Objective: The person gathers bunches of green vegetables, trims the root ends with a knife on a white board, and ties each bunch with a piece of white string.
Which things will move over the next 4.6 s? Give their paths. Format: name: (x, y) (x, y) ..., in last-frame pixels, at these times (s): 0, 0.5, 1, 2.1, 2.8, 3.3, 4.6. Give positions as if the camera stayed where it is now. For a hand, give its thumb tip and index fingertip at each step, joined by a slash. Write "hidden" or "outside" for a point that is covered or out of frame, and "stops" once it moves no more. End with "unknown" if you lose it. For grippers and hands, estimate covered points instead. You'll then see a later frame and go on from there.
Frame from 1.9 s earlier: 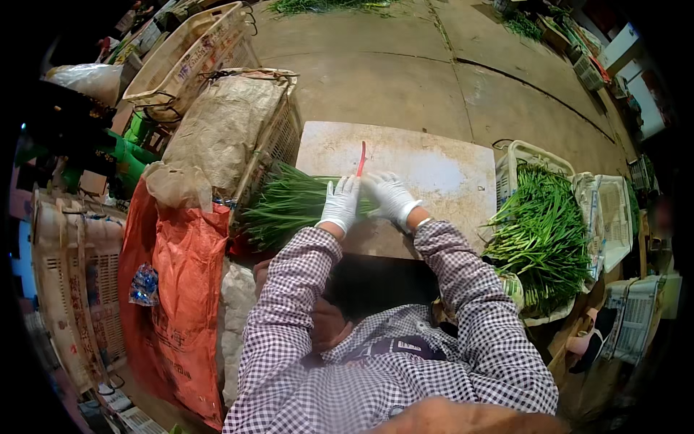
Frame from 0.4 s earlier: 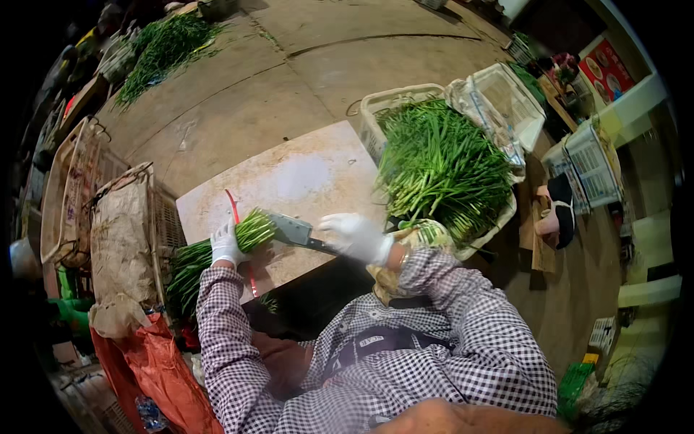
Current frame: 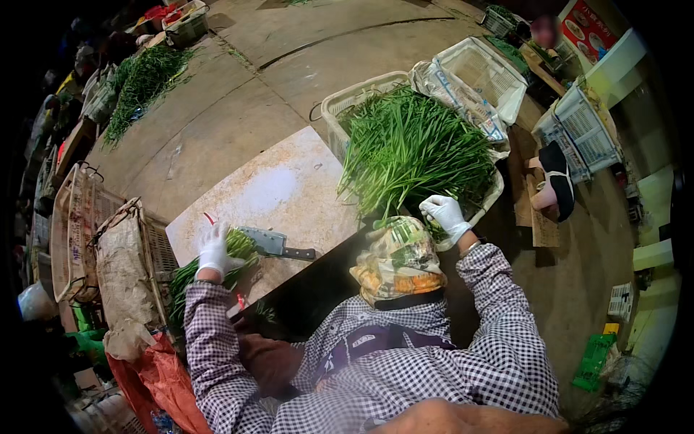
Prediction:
large leafy bunch of green chives: (407, 157) (402, 158) (415, 161) (309, 186) (299, 183) (301, 185) (336, 140)
left hand: (241, 264)/(224, 221) (367, 162)/(343, 164) (405, 174)/(373, 175) (316, 213)/(309, 209) (298, 214)/(303, 213) (305, 209)/(302, 212) (320, 199)/(313, 174)
right hand: (422, 203)/(421, 208) (405, 193)/(401, 199) (405, 171)/(394, 178) (331, 201)/(335, 198) (319, 211)/(318, 185) (329, 199)/(334, 190) (329, 189)/(323, 172)

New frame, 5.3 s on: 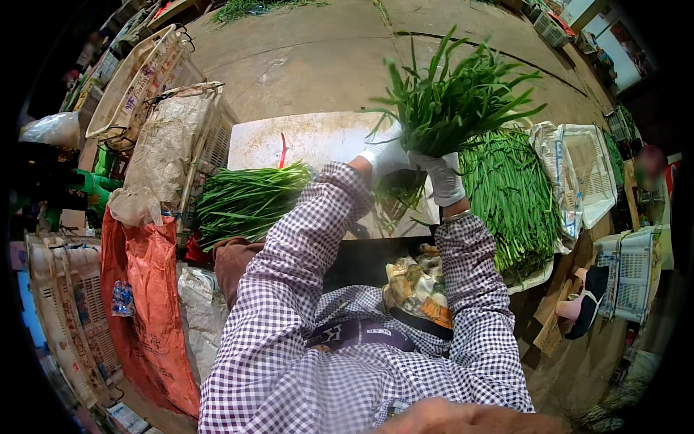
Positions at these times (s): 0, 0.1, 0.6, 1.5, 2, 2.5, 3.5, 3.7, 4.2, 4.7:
large leafy bunch of green chives: (432, 125) (439, 125) (434, 129) (434, 126) (445, 147) (477, 266) (470, 317) (485, 273) (483, 238) (509, 233)
left hand: (424, 167)/(424, 139) (426, 167)/(426, 140) (420, 113)/(431, 122) (422, 150)/(413, 114) (340, 195)/(339, 182) (353, 207)/(377, 210) (372, 230)/(376, 236) (369, 260)/(384, 252) (360, 271)/(398, 264) (368, 276)/(378, 283)
right hand: (425, 153)/(414, 148) (424, 154)/(413, 149) (411, 148)/(422, 115) (429, 118)/(436, 103) (468, 126)/(468, 117) (552, 253)/(547, 239) (560, 353)/(549, 344) (582, 257)/(575, 248) (559, 206)/(551, 202) (589, 207)/(584, 201)

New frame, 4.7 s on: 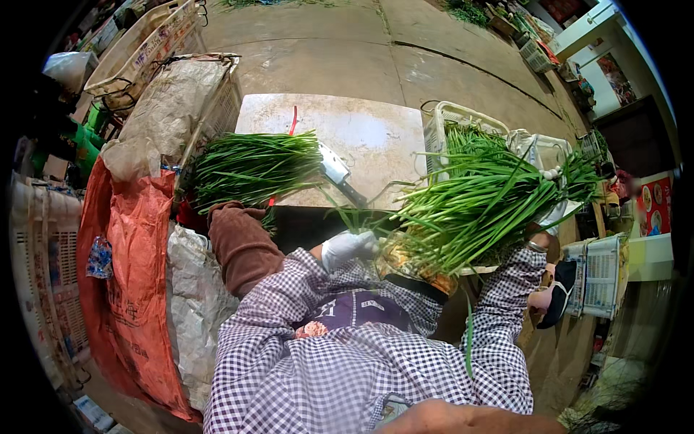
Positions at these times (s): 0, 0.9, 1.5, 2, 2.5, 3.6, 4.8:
large leafy bunch of green chives: (493, 201) (485, 195) (481, 179) (494, 172) (479, 166) (472, 181) (525, 228)
left hand: (373, 235)/(381, 243) (383, 216)/(385, 220) (378, 236)/(397, 237) (368, 236)/(370, 240) (406, 224)/(405, 218) (373, 210)/(388, 206) (381, 181)/(388, 190)
right hand: (558, 179)/(553, 174) (512, 196)/(516, 181) (538, 163)/(532, 157) (544, 153)/(542, 147) (533, 143)/(529, 138) (544, 164)/(533, 156) (593, 214)/(594, 207)

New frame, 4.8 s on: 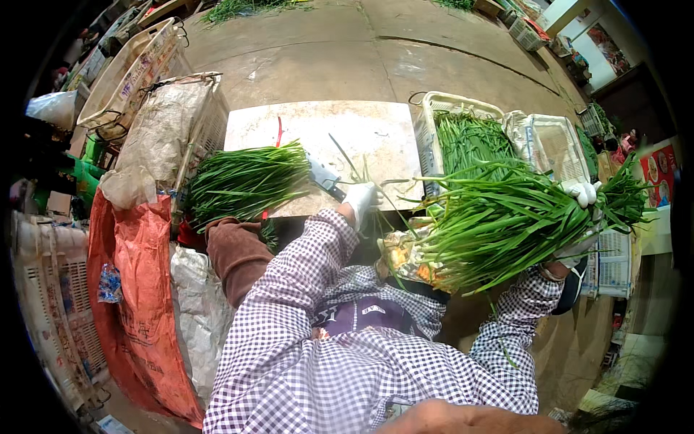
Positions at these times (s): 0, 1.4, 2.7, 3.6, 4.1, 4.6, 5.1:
large leafy bunch of green chives: (523, 219) (429, 202) (401, 195) (470, 177) (471, 202) (479, 214) (475, 218)
left hand: (372, 182)/(380, 190) (302, 191)/(312, 205) (346, 191)/(346, 180) (336, 163)/(339, 156) (350, 186)/(357, 189) (378, 233)/(384, 223) (371, 232)/(385, 224)
right hand: (596, 197)/(597, 190) (430, 191)/(425, 166) (403, 192)/(399, 168) (518, 156)/(511, 136) (539, 164)/(535, 151) (549, 173)/(544, 156) (557, 177)/(550, 162)

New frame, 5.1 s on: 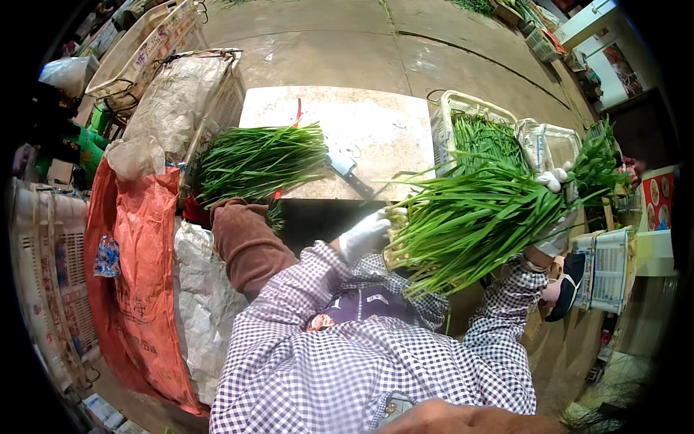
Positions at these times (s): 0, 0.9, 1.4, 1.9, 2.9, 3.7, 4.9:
large leafy bunch of green chives: (493, 215) (508, 218) (478, 213) (485, 200) (495, 189) (474, 186) (483, 174)
left hand: (389, 220)/(402, 214) (385, 242)/(388, 224) (387, 222)/(413, 226) (396, 226)/(407, 232) (382, 222)/(386, 227) (403, 230)/(410, 223) (376, 245)/(371, 241)
right hand: (572, 184)/(567, 169) (589, 185)/(585, 168) (539, 174)/(535, 169) (551, 175)/(547, 168) (555, 164)/(551, 159) (531, 157)/(527, 153) (539, 154)/(535, 147)

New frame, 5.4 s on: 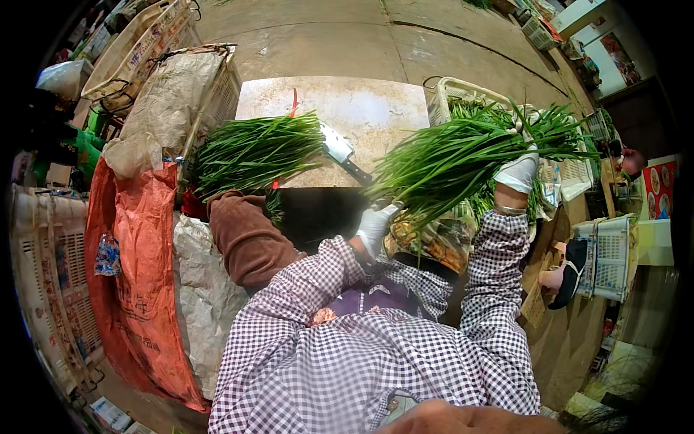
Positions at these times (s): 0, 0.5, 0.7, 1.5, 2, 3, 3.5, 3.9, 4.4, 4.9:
large leafy bunch of green chives: (468, 157) (467, 156) (464, 158) (475, 150) (474, 149) (470, 191) (481, 195) (484, 190) (479, 190) (487, 166)
left hand: (398, 202)/(401, 202) (395, 210)/(399, 196) (395, 209)/(396, 194) (381, 244)/(380, 231) (369, 216)/(375, 220) (380, 210)/(402, 202) (391, 211)/(402, 206) (350, 246)/(352, 225) (380, 202)/(381, 207) (385, 206)/(371, 153)
right hand: (526, 134)/(522, 126) (529, 137)/(520, 125) (524, 136)/(513, 124) (534, 133)/(525, 119) (534, 132)/(525, 122) (540, 164)/(533, 149) (553, 168)/(548, 159) (557, 158)/(552, 147) (551, 159)/(544, 142) (515, 151)/(509, 136)

